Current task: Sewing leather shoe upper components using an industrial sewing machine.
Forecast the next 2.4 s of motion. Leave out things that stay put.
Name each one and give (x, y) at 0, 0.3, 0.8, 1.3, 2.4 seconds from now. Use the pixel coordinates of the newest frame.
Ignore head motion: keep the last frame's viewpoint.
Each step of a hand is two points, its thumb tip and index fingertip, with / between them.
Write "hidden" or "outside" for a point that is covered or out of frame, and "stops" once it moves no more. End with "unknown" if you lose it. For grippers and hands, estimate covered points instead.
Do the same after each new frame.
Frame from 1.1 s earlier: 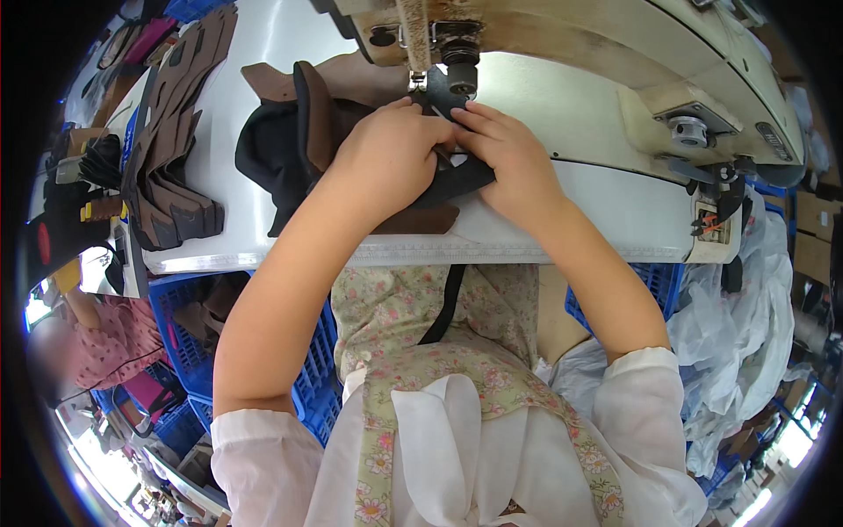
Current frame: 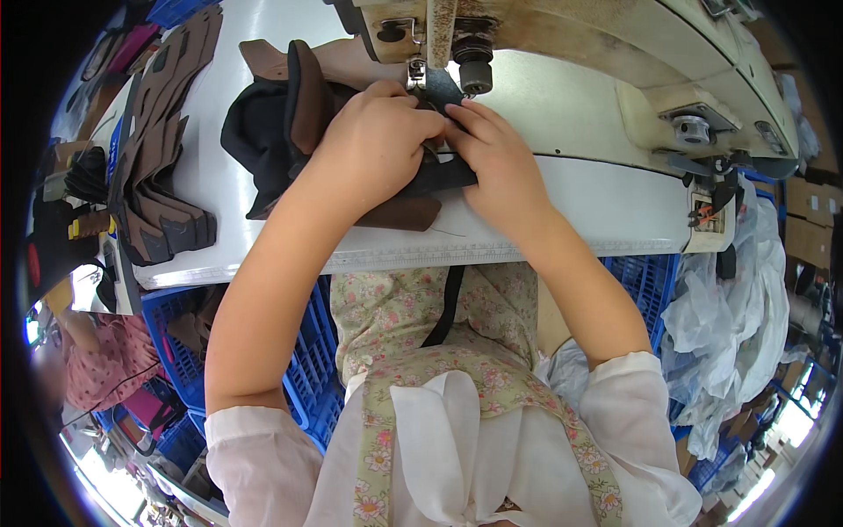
black and brown shoe upper: (327, 126) (322, 118) (321, 116) (322, 112) (313, 88)
left hand: (404, 137)/(427, 134) (396, 135)/(422, 127) (410, 146)/(424, 135) (376, 151)/(410, 130) (376, 131)/(407, 122)
right hand: (470, 171)/(449, 126) (459, 167)/(440, 126) (460, 172)/(442, 123) (459, 170)/(441, 135) (443, 164)/(428, 131)

